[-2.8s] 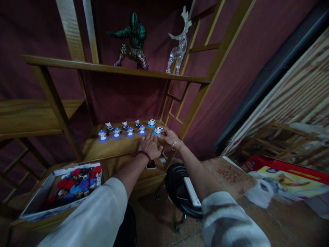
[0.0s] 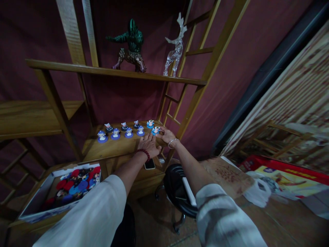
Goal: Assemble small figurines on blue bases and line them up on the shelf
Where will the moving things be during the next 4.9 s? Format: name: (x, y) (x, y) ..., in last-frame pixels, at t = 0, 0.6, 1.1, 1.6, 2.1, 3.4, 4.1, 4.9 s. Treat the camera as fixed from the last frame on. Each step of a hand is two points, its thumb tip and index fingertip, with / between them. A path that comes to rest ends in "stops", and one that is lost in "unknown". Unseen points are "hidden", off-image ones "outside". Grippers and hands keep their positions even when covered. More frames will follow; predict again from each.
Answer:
left hand: (161, 147)/(155, 136) (161, 147)/(155, 136) (158, 150)/(156, 139) (155, 157)/(156, 146) (149, 166)/(154, 157) (87, 198)/(93, 196) (64, 207)/(70, 200) (59, 215)/(69, 202)
right hand: (156, 136)/(155, 128) (156, 136)/(156, 128) (159, 137)/(159, 130) (161, 143)/(158, 141) (155, 156)/(151, 153) (95, 196)/(91, 196) (85, 197)/(82, 194) (81, 191)/(79, 191)

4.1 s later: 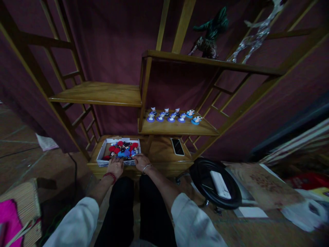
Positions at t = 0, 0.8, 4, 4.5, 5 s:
right hand: (136, 161)/(132, 159) (131, 157)/(128, 157) (128, 158)/(126, 160) stops

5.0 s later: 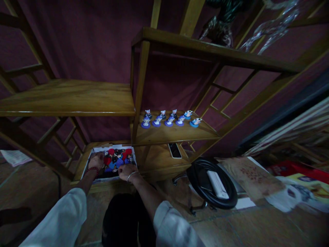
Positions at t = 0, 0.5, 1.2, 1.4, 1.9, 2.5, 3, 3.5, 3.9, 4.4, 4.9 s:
small blue and white figurine: hidden hidden hidden hidden hidden (106, 162) (116, 164) (119, 164) stops
left hand: (103, 157)/(104, 156) (106, 158)/(108, 155) (104, 159)/(104, 151) (104, 159)/(105, 152) (102, 157)/(105, 155) (104, 162)/(106, 162) (112, 167)/(115, 161) (113, 168)/(118, 159) (113, 167)/(117, 163) (112, 167)/(114, 164) (116, 166)/(118, 161)
right hand: (120, 173)/(118, 174) (120, 172)/(119, 174) (120, 172)/(118, 174) (120, 173)/(118, 174) (120, 173)/(118, 174) (120, 172)/(118, 172) (121, 171)/(119, 162) (119, 166)/(119, 163) (119, 168)/(121, 163) (122, 167)/(122, 163) (123, 166)/(123, 160)

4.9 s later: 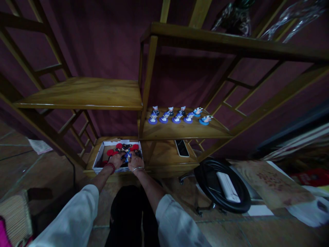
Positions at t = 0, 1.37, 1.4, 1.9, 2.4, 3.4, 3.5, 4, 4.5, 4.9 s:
small blue and white figurine: (128, 157) (130, 158) (130, 158) (131, 156) (132, 160) (148, 189) (148, 191) (151, 198) stops
round purple-blue base: hidden hidden hidden (126, 160) (127, 163) (140, 195) (140, 198) (144, 207) (145, 205) (146, 202)
left hand: (124, 160)/(126, 155) (127, 157)/(128, 159) (127, 157)/(128, 159) (126, 155)/(127, 157) (128, 160)/(126, 158) (136, 195)/(137, 188) (136, 197)/(138, 191) (139, 204)/(140, 201) (139, 200)/(145, 202) (139, 197)/(146, 201)
right hand: (130, 159)/(131, 154) (131, 160)/(131, 154) (131, 160)/(131, 154) (132, 158)/(131, 153) (133, 161)/(132, 155) (148, 194)/(148, 182) (148, 196)/(149, 184) (153, 205)/(152, 190) (155, 207)/(153, 191) (156, 204)/(153, 188)

